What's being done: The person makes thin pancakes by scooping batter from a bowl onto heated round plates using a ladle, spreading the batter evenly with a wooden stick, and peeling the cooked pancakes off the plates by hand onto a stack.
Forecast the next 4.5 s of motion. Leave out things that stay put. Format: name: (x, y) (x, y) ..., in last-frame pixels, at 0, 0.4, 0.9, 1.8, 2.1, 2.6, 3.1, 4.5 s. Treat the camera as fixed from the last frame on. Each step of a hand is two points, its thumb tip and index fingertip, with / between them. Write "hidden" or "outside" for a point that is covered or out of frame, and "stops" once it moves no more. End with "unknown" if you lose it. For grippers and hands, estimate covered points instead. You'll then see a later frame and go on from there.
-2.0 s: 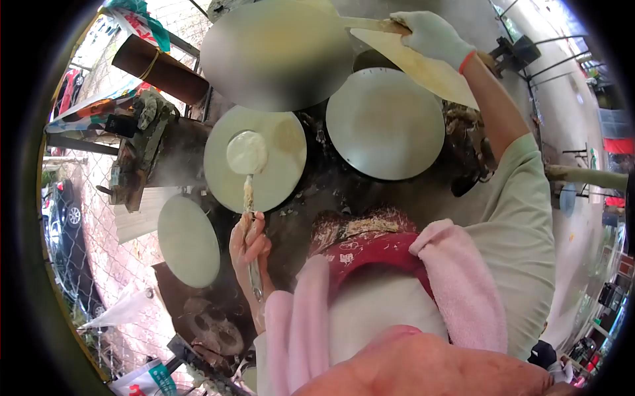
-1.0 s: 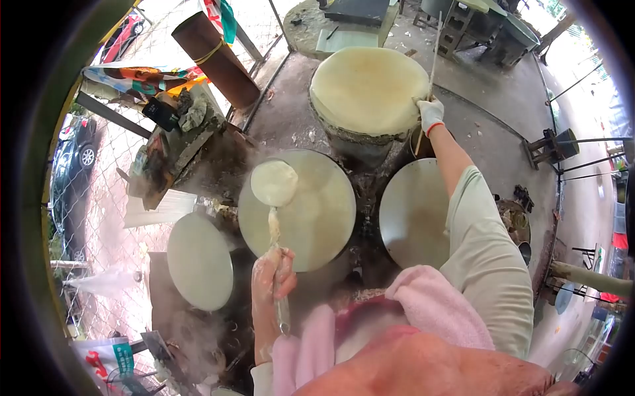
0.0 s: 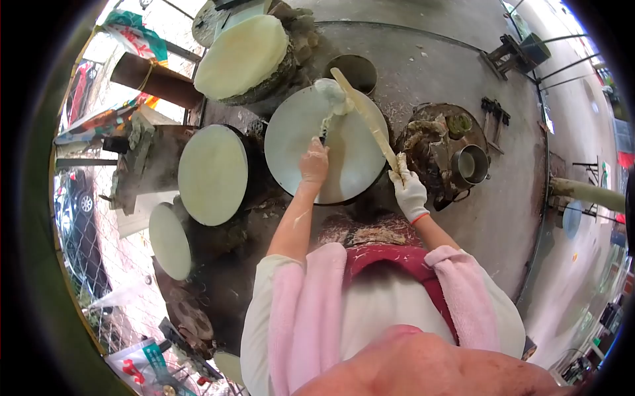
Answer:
metal ladle: (326, 121) (242, 144) (230, 208) (269, 230) (274, 234) (270, 230) (287, 208) (263, 297)
long flat wooden stick: (371, 124) (352, 140) (360, 124) (326, 132) (334, 120) (326, 145) (332, 156) (358, 162)
left hand: (328, 147)/(316, 138) (269, 167)/(262, 166) (248, 220)/(253, 217) (291, 244)/(295, 245) (295, 246)/(300, 250) (288, 239)/(286, 245) (297, 229)/(291, 236) (283, 306)/(287, 303)
right hand: (394, 175)/(401, 160) (367, 176)/(372, 162) (381, 160)/(389, 143) (368, 146)/(362, 139) (368, 124)/(361, 116) (371, 138)/(361, 132) (378, 145)/(370, 140) (369, 187)/(373, 192)

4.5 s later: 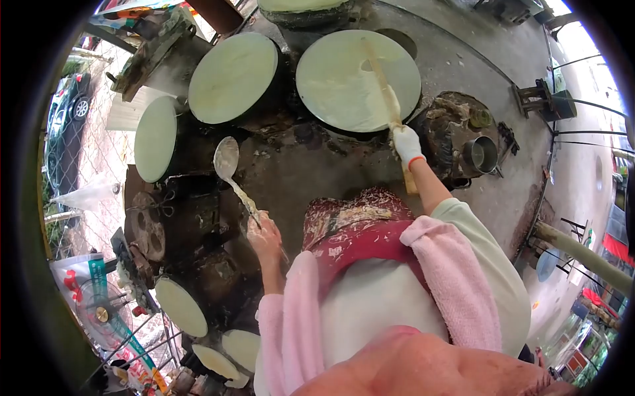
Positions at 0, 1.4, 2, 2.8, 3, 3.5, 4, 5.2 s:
metal ladle: (244, 196) (311, 184) (328, 153) (359, 61) (364, 79) (363, 90) (322, 126) (253, 362)
long flat wooden stick: (388, 101) (392, 45) (431, 82) (413, 109) (410, 115) (395, 117) (419, 86) (165, 296)
left hand: (263, 213)/(268, 214) (337, 204)/(341, 206) (350, 175)/(353, 177) (366, 68)/(366, 77) (369, 82)/(369, 88) (366, 88)/(366, 92) (311, 146)/(328, 143) (261, 364)/(259, 357)
right hand: (391, 126)/(391, 136) (409, 49)/(410, 43) (446, 118)/(441, 114) (433, 135)/(430, 124) (423, 151)/(425, 143) (407, 137)/(402, 133) (433, 118)/(434, 112) (188, 289)/(189, 287)

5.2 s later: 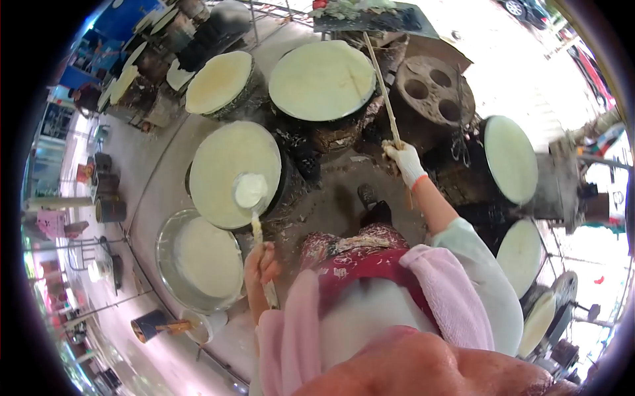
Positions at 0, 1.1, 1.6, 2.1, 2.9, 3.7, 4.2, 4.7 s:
metal ladle: (257, 228) (235, 196) (204, 223) (201, 247) (200, 270) (233, 263) (220, 291) (161, 327)
long flat wooden stick: (385, 97) (305, 21) outside (162, 69) (195, 117) (242, 230) (258, 276) (244, 234)
thin round pancake: (322, 81) (321, 78) (306, 60) (222, 81) stops
left hand: (254, 244)/(269, 245) (238, 226)/(246, 214) (206, 242)/(212, 237) (209, 257)/(212, 252) (207, 277)/(213, 271) (235, 266)/(240, 270) (222, 297)/(228, 295) (160, 334)/(168, 327)
right hand: (386, 147)/(383, 146) (333, 39)/(332, 28) (281, 15)/(277, 10) (191, 44)/(184, 44) (223, 102)/(218, 96) (271, 250)/(272, 234) (300, 288)/(304, 280) (293, 264)/(288, 245)

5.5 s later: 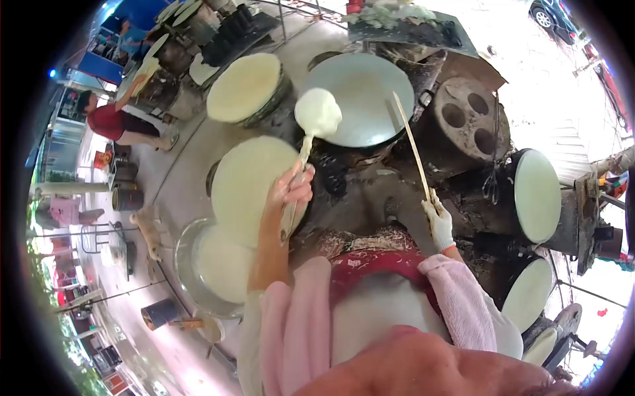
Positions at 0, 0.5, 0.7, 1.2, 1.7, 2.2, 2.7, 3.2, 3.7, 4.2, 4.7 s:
metal ladle: (306, 150) (371, 81) (341, 77) (289, 100) (269, 145) (288, 156) (296, 155) (297, 173) (293, 147) (320, 149) (272, 151)
long flat wooden stick: (415, 151) (404, 89) (394, 90) (392, 81) (372, 82) (357, 86) (374, 70) (366, 83) (365, 94) (367, 105) (328, 127)
left hand: (293, 160)/(310, 171) (378, 86)/(375, 92) (351, 91)/(340, 90) (304, 118)/(305, 127) (289, 160)/(293, 163) (306, 167)/(311, 172) (316, 165)/(319, 170) (316, 186)/(316, 192) (309, 158)/(304, 166) (330, 173)/(321, 178) (285, 179)/(293, 179)
right hand: (425, 204)/(431, 193) (423, 130)/(427, 126) (410, 126)/(409, 122) (414, 110)/(418, 103) (396, 107)/(395, 108) (396, 101)/(393, 101) (404, 77)/(398, 74) (396, 81)/(386, 81) (406, 86)/(399, 89) (409, 97)/(397, 97) (343, 145)/(342, 154)

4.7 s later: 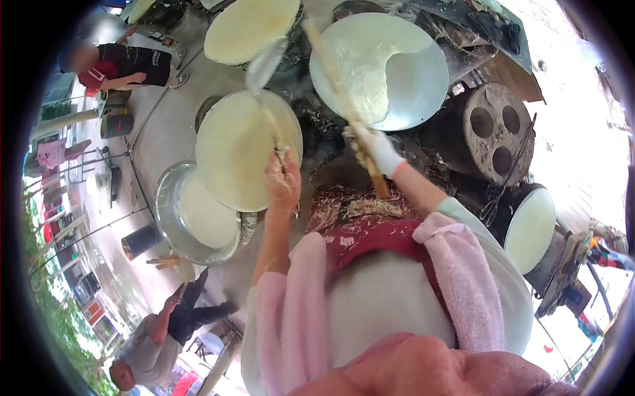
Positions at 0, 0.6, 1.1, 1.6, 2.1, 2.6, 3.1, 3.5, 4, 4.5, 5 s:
metal ladle: (270, 119) (241, 177) (272, 181) (315, 181) (319, 173) (343, 160) (363, 88) (387, 78) (379, 96) (329, 127) (276, 144)
long flat wooden stick: (342, 101) (363, 109) (419, 98) (436, 80) (418, 43) (445, 109) (436, 85) (414, 118) (421, 90) (391, 114) (383, 139)
left hand: (279, 154)/(288, 155) (261, 197)/(264, 199) (295, 201)/(300, 205) (335, 203)/(340, 210) (343, 202)/(345, 206) (360, 182)/(362, 185) (373, 111)/(367, 121) (394, 90)/(391, 96) (374, 107)/(378, 111) (316, 135)/(335, 140) (261, 158)/(275, 155)
right hand: (354, 127)/(351, 135) (382, 150)/(389, 150) (435, 135)/(440, 139) (450, 114)/(451, 117) (448, 60)/(449, 49) (452, 145)/(444, 140) (456, 128)/(451, 120) (418, 157)/(414, 156) (441, 138)/(435, 137) (425, 146)/(424, 135) (396, 183)/(403, 167)

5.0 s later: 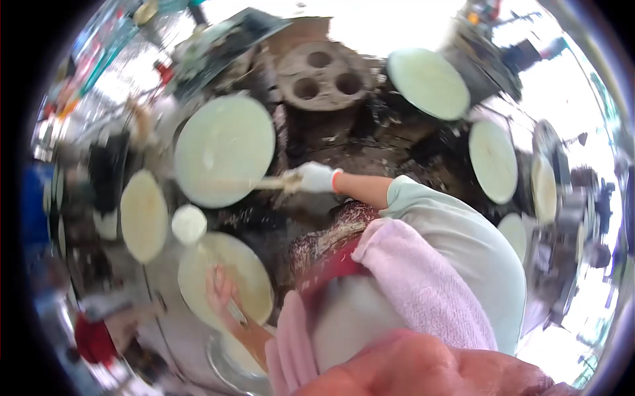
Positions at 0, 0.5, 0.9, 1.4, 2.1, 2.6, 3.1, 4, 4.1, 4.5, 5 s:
metal ladle: (205, 259) (255, 212) (333, 203) (333, 285) outside outside outside (280, 367) (276, 354) (278, 339) (314, 374)
long flat wooden stick: (253, 184) (403, 157) (488, 175) (493, 192) (277, 236) (191, 223) (181, 225) (304, 316) (305, 319) (314, 329) (339, 360)
left hand: (207, 275)/(213, 265) (236, 234)/(260, 233) (311, 228)/(340, 229) (328, 311)/(345, 302) outside outside outside (286, 372)/(288, 372) (283, 363)/(283, 362) (288, 345)/(290, 345) (318, 377)/(325, 374)
right hand: (292, 192)/(285, 179) (419, 207)/(422, 194) (482, 205)/(486, 203) (485, 210)/(487, 206) (327, 266)/(323, 252) (234, 230)/(229, 219) (218, 225)/(217, 219) (325, 334)/(324, 319) (333, 339)/(332, 324) (350, 347)/(350, 331) (377, 361)/(371, 353)

